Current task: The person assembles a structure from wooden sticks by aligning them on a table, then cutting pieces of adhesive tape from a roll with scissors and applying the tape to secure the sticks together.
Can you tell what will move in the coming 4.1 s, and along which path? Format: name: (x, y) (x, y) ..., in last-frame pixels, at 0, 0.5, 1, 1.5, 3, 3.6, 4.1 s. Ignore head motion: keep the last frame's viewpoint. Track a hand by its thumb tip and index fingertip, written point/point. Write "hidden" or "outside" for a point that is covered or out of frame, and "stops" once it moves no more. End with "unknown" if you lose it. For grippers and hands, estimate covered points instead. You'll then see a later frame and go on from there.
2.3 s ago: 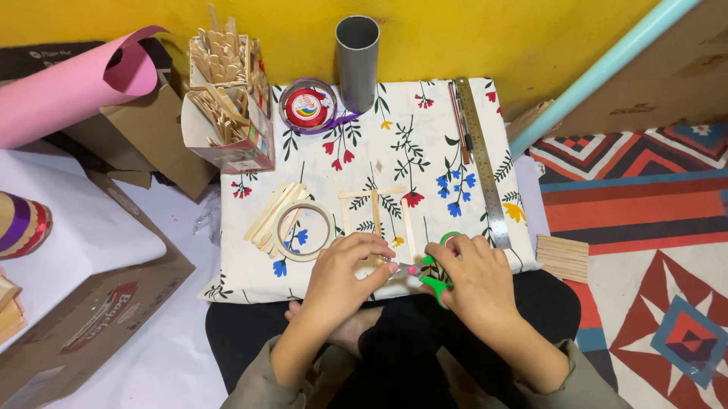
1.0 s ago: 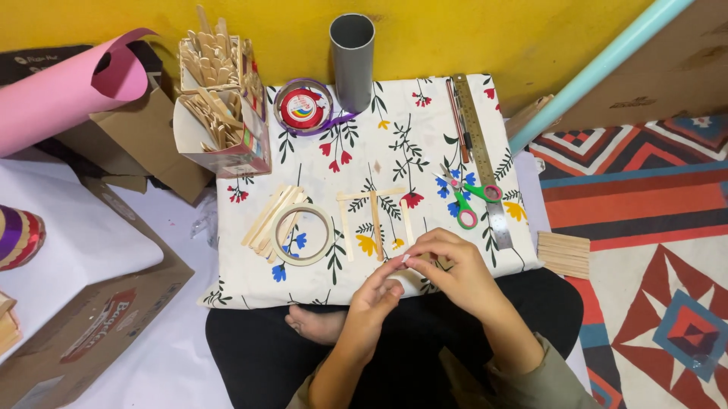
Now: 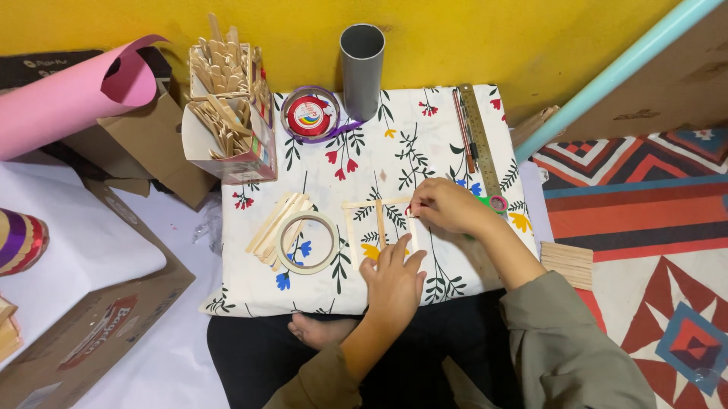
small piece of tape: (409, 211) (412, 210) (414, 208) (414, 206) (408, 228) stops
left hand: (422, 270)/(423, 254) (421, 269)/(421, 243) (421, 270)/(417, 238) (421, 268)/(411, 225) (403, 238)/(409, 224) (403, 233)/(410, 226) (399, 232)/(405, 228)
right hand: (417, 214)/(422, 216) (419, 213)/(419, 214) (418, 208)/(417, 208) (416, 203)/(412, 205) (415, 223)/(418, 224) (410, 222)/(416, 222) (415, 228)/(410, 219)

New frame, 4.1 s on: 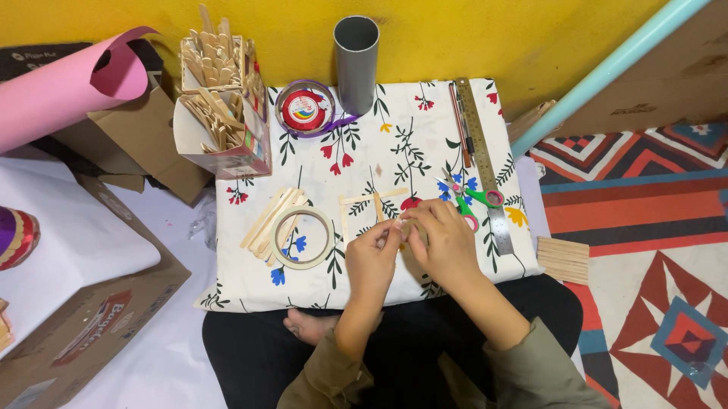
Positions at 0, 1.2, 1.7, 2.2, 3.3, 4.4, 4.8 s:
green and pink scissors: (465, 197) (465, 197) (465, 197) (465, 197) (466, 200) (377, 282) (377, 277)
roll of white tape: (303, 237) (304, 235) (307, 231) (341, 262) (337, 251) (333, 258) (333, 258)
pale wooden stick: (397, 228) (404, 242) hidden hidden (403, 237) stops
left hand: (395, 230)/(401, 226) (329, 257)/(312, 236) (324, 258)/(314, 245) (347, 270)/(346, 260) (338, 243)/(343, 242) (354, 250)/(359, 250) (353, 250)/(357, 248)
right hand: (410, 226)/(405, 217) (411, 205)/(413, 203) (375, 247)/(372, 230) (361, 266)/(362, 258) (469, 220)/(480, 202) (358, 316)/(369, 283) (360, 306)/(377, 283)

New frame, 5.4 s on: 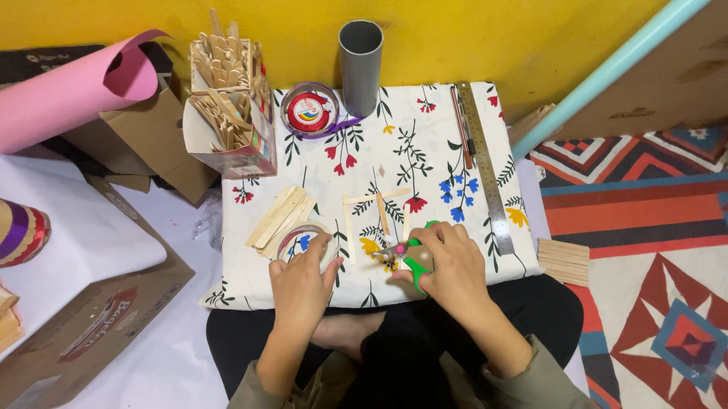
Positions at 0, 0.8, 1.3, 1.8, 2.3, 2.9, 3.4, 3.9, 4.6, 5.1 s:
green and pink scissors: (409, 254) (415, 277) (464, 209) stops
pale wooden stick: (348, 231) (348, 231) (348, 231) (348, 231) (348, 231) (353, 224) (357, 220) (387, 275) (381, 274) (379, 272)
small piece of tape: (379, 253) (389, 269) (359, 237) (388, 247) hidden hidden (405, 203) (395, 235) (390, 231) (388, 230)
left hand: (341, 260)/(329, 240) (387, 269)/(387, 269) (352, 254)/(354, 233) (381, 262)/(389, 244) (368, 247)/(341, 210) (336, 206)/(329, 191) (345, 199)/(342, 181) (394, 251)/(395, 237) (385, 244)/(386, 232) (384, 241)/(386, 230)
right hand: (393, 278)/(411, 238) (405, 308)/(406, 259) (469, 235)/(478, 201) (393, 250)/(390, 241) (383, 228)/(384, 230) (371, 200)/(371, 192) (406, 200)/(409, 192) (395, 235)/(403, 209) (394, 231)/(396, 231) (392, 226)/(397, 224)

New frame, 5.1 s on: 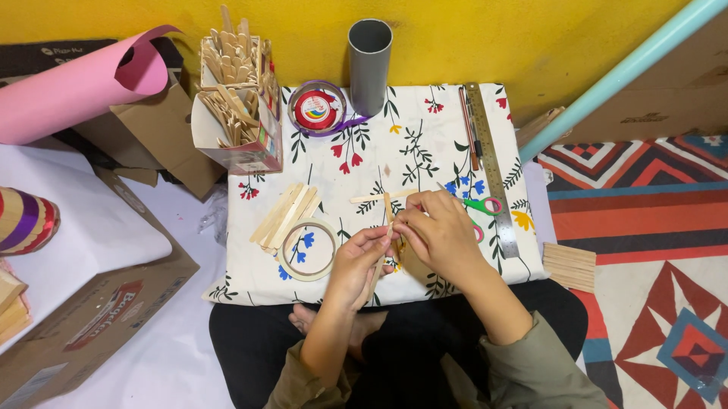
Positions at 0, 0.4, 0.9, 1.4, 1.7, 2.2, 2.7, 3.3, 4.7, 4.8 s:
pale wooden stick: (379, 268) (383, 252) (387, 247) (392, 241) (393, 241) (380, 273) (379, 276) (382, 270) (384, 270) (367, 287)
small piece of tape: (391, 228) (391, 227) (392, 226) (398, 232) (399, 233) (398, 234) (398, 232) (400, 228) (396, 251) hidden
left hand: (387, 239)/(389, 229) (391, 236)/(389, 229) (387, 229)/(390, 228) (390, 234)/(391, 231) (396, 242)/(396, 235) (393, 240)/(395, 232) (394, 242)/(396, 231) (398, 237)/(398, 230) (391, 256)/(394, 255) (376, 250)/(380, 246)
right hand: (395, 223)/(400, 223) (394, 223)/(399, 222) (404, 225)/(397, 222) (403, 229)/(401, 222) (404, 230)/(406, 225) (402, 235)/(403, 234) (403, 233)/(406, 231) (402, 227)/(408, 226) (405, 249)/(396, 249) (419, 245)/(408, 241)

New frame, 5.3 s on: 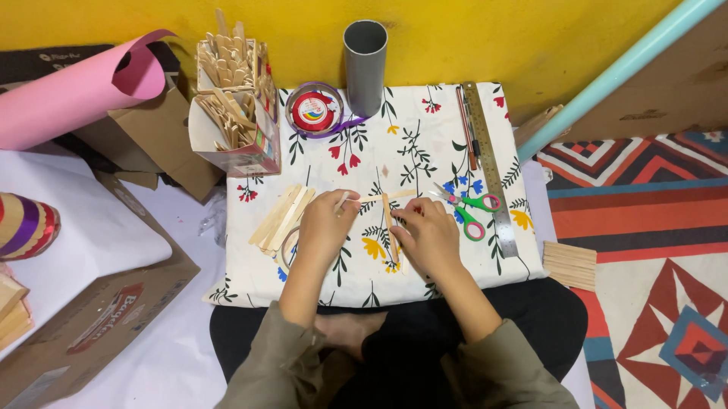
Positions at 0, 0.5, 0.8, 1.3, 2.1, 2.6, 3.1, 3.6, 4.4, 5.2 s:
pale wooden stick: (340, 202) (357, 206) (354, 200) (354, 202) (374, 207) (311, 194) (312, 190) (312, 198) (390, 254) (394, 264)
pale wooden stick: hidden hidden hidden hidden hidden (405, 241) (401, 265) (408, 265) (413, 234) (413, 234)
pale wooden stick: (383, 197) (390, 202) (400, 198) (400, 198) (399, 209) (382, 205) (379, 211) (379, 210) (370, 212) (370, 212)
left hand: (358, 205)/(358, 200) (363, 211)/(363, 204) (367, 204)/(368, 201) (370, 206)/(374, 212) (386, 214)/(391, 212) (370, 209)/(372, 208) (372, 213)/(371, 212) (370, 217)/(368, 213) (390, 244)/(393, 227) (389, 249)/(402, 242)
right hand: (394, 229)/(393, 217) (387, 229)/(396, 228) (395, 225)/(393, 226) (396, 224)/(392, 223) (396, 227)/(390, 226) (413, 235)/(412, 234) (400, 248)/(403, 242) (406, 242)/(410, 232) (397, 275)/(386, 272) (396, 282)/(393, 279)

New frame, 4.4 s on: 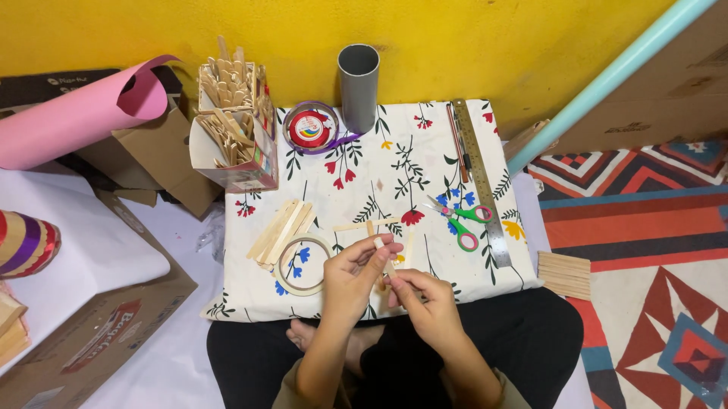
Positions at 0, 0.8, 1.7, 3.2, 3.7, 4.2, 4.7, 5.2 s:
pale wooden stick: (387, 264) (391, 274) (396, 271) (396, 259) (360, 253) (372, 260) (375, 255) (377, 262)
small piece of tape: (379, 243) (383, 254) (392, 248) (397, 256) hidden hidden hidden hidden
left hand: (387, 254)/(390, 237) (386, 259)/(398, 252) (396, 263)/(405, 242) (393, 266)/(392, 253) (352, 244)/(353, 236) (362, 238)/(363, 229) (369, 240)/(370, 233) (376, 243)/(375, 237)
right hand: (394, 284)/(384, 282) (393, 291)/(390, 288) (398, 292)/(388, 290) (401, 259)/(402, 250) (488, 224)/(436, 203) (651, 288)/(719, 206) (393, 277)/(384, 259) (378, 237)/(381, 230)

